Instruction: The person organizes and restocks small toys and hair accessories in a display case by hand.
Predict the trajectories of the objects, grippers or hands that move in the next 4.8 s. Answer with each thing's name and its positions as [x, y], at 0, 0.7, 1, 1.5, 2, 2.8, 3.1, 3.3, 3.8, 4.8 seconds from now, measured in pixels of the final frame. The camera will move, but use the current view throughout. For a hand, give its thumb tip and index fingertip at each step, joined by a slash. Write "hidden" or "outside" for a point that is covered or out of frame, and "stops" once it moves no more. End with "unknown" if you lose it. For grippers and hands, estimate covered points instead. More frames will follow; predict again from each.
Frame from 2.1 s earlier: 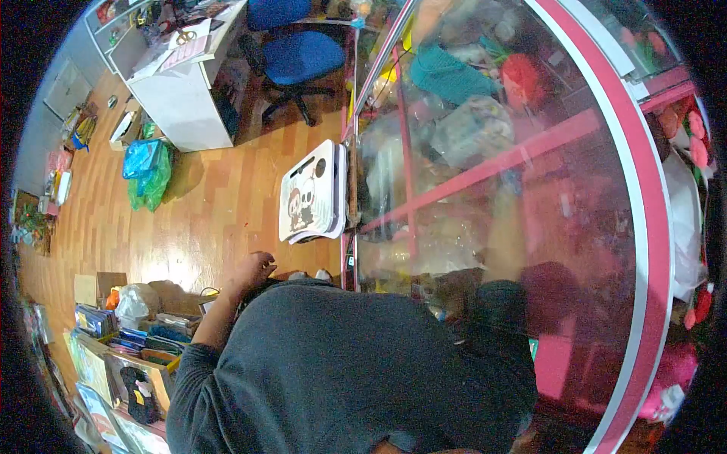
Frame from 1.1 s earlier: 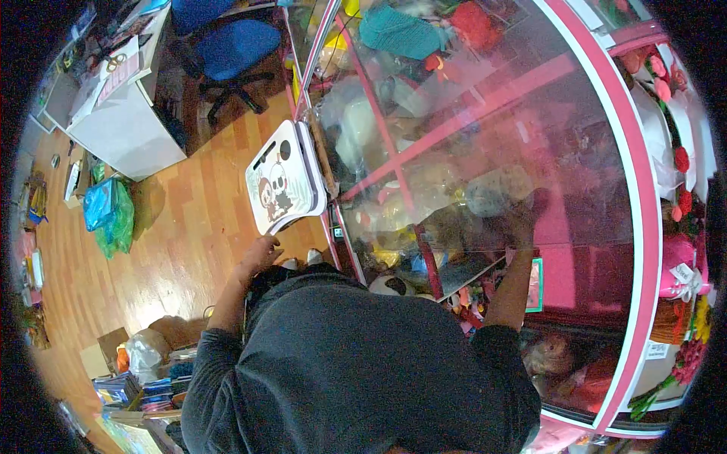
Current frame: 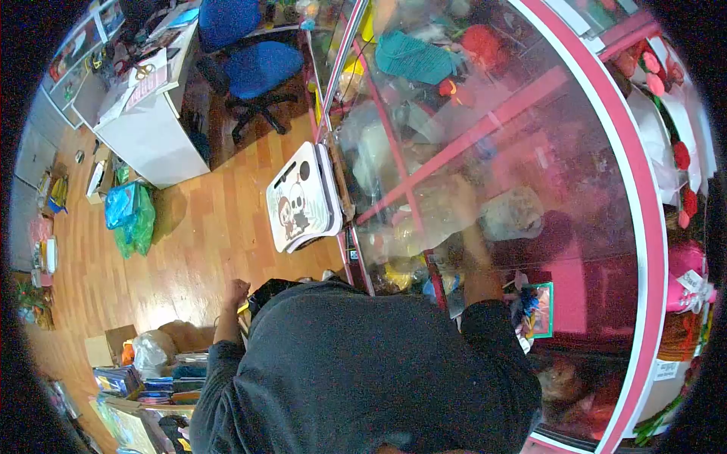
red and yellow plush tiger: [456, 91] [456, 91] [456, 91] [456, 91] [456, 91] [470, 155] [542, 198] [576, 267] [539, 329] [565, 359]
left hand: [249, 284]/[246, 289] [256, 291]/[251, 296] [268, 294]/[262, 298] [274, 293]/[267, 295] [282, 288]/[276, 290] [278, 272]/[275, 274] [274, 268]/[270, 271] [279, 269]/[275, 272] [351, 256]/[348, 255] [486, 347]/[504, 315]
right hand: [447, 187]/[450, 181] [454, 158]/[458, 147] [445, 153]/[448, 143] [443, 143]/[444, 133] [439, 159]/[439, 150] [511, 157]/[514, 146] [562, 211]/[567, 206] [588, 288]/[590, 287] [533, 340]/[535, 343] [546, 355]/[549, 355]

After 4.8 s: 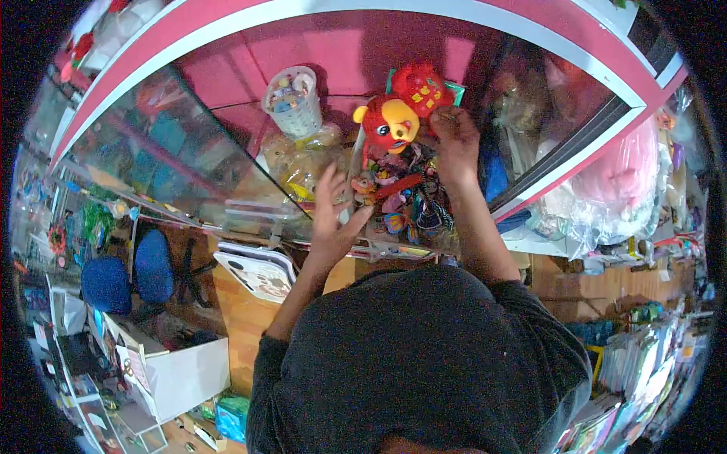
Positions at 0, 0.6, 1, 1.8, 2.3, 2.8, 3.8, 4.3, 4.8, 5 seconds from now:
red and yellow plush tiger: [401, 110] [363, 170] [389, 175] [420, 242] [454, 315] [676, 363] [694, 212] [701, 247] [677, 211] [675, 216]
left hand: [364, 205]/[335, 170] [327, 155]/[320, 130] [336, 127]/[362, 116] [406, 210]/[402, 208] [422, 281]/[427, 267] [480, 275]/[488, 272] [533, 270]/[538, 268] [526, 267]/[531, 265] [532, 273]/[534, 270] [529, 274]/[531, 271]
right hand: [434, 118]/[440, 112] [436, 149]/[420, 143] [398, 215]/[405, 178] [431, 272]/[425, 292] [437, 320]/[456, 285] [642, 304]/[654, 303] [653, 169]/[672, 159] [674, 212]/[684, 209] [660, 193]/[661, 185] [651, 205]/[657, 191]

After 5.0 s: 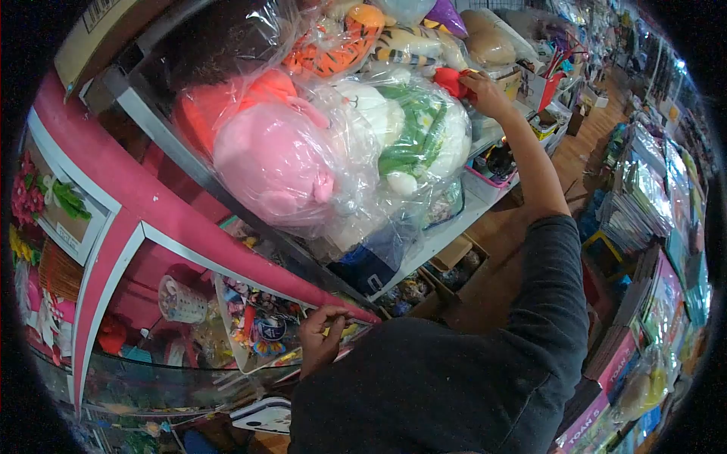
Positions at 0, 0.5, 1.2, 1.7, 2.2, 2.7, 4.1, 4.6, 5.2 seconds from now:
red and yellow plush tiger: [453, 83] [471, 103] stops
white rectangular tray of hair accessories: [261, 321] [261, 321] [261, 321] [254, 333] [256, 329] [257, 334] [275, 373] [266, 384] [264, 396]
left hand: [341, 317]/[347, 311] [345, 330]/[347, 321] [251, 418]/[255, 414] [246, 396]/[251, 384] [266, 389]/[259, 381] [260, 395]/[259, 383] [288, 437]/[287, 424] [301, 442]/[295, 431] [299, 444]/[294, 433]
right hand: [469, 96]/[459, 77] [492, 82]/[497, 67] [521, 184]/[517, 169] [455, 215]/[448, 207] [457, 232]/[451, 224] [325, 238]/[327, 240] [303, 298]/[301, 300] [279, 319]/[276, 320] [271, 326]/[269, 331]

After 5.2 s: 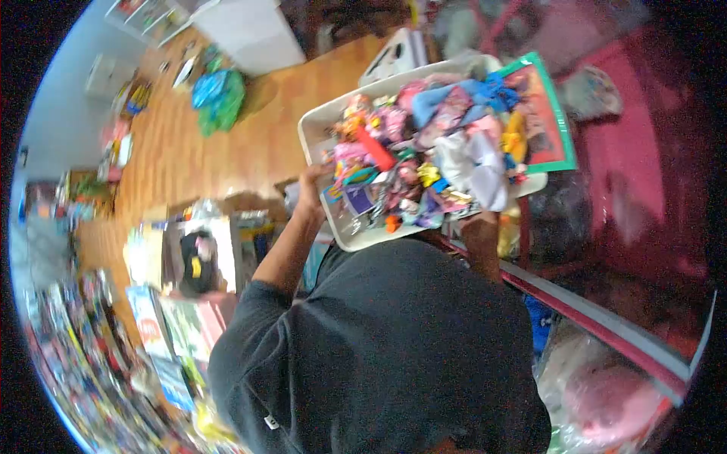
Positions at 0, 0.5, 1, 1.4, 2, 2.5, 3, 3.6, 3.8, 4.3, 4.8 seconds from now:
white rectangular tray of hair accessories: [415, 151] [391, 188] [294, 246] [190, 336] [198, 358] [188, 342] [178, 330] stops
round white basket of scrunchies: [590, 94] [590, 94] [590, 94] [590, 94] [590, 94] [590, 94] [590, 94] [590, 94] [568, 82] [575, 101] [577, 108]
left hand: [328, 167]/[346, 157] [308, 236]/[319, 210] [265, 320]/[259, 287] [235, 393]/[230, 381] [230, 392]/[220, 374] [227, 338]/[229, 320] [239, 253]/[253, 239] [307, 115]/[319, 117] [299, 91]/[310, 91] [300, 61]/[307, 62] [300, 64]/[306, 65]
right hand: [493, 205]/[488, 191] [495, 170]/[474, 157] [439, 200]/[408, 165] [389, 190]/[373, 184] [372, 198]/[370, 201] [347, 181]/[349, 187] [438, 117]/[433, 118] [568, 114]/[582, 117] [567, 97]/[588, 96] [570, 110]/[588, 101] [568, 125]/[593, 122]

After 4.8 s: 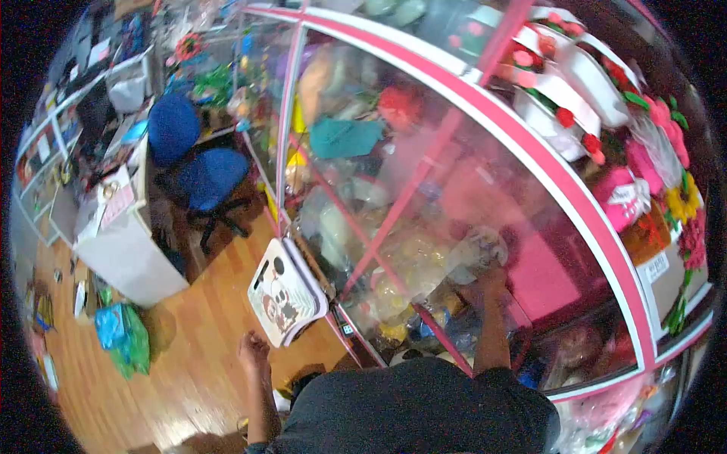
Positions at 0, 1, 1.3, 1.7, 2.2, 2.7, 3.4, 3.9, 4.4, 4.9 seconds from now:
round white basket of scrunchies: [479, 252] [508, 368] [497, 391] [482, 375] [436, 378] [424, 390] [393, 395] [400, 386] [410, 394] [418, 396]
left hand: [245, 334]/[251, 332] [419, 369]/[417, 359] [424, 362]/[426, 361] [430, 351]/[427, 352] [386, 356]/[392, 360] [379, 359]/[384, 359] [353, 363]/[363, 364] [349, 351]/[359, 353] [351, 346]/[363, 347] [364, 356]/[371, 356]
right hand: [477, 268]/[494, 254] [474, 393]/[497, 374] [466, 414]/[474, 397] [445, 406]/[465, 385] [396, 401]/[422, 387] [390, 399]/[414, 403] [373, 424]/[374, 425] outside outside outside

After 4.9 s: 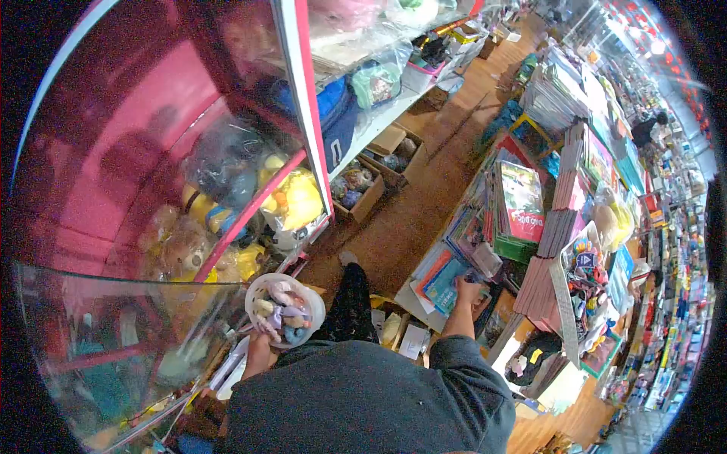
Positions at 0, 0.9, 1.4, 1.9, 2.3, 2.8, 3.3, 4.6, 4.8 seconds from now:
round white basket of scrunchies: [284, 311] [263, 272] [259, 279] [267, 292] [281, 287] [291, 279] [285, 259] [594, 269] [590, 264]
clear tub of purple hair ties: [474, 283] [239, 327] [204, 352] [202, 370] [203, 379] [243, 318] [214, 321] [630, 292] [628, 291]
left hand: [270, 331]/[268, 318] [254, 300]/[248, 283] [255, 300]/[248, 278] [260, 309]/[251, 284] [264, 298]/[262, 278] [266, 268]/[277, 257] [217, 274]/[177, 206] [278, 270]/[288, 206] [267, 269]/[280, 212]
right hand: [455, 274]/[483, 284] [334, 257]/[353, 195] [271, 315]/[240, 258] [277, 333]/[226, 286] [302, 319]/[292, 260] [318, 302]/[319, 274] [325, 272]/[333, 246] [610, 289]/[617, 292] [607, 287]/[611, 292]

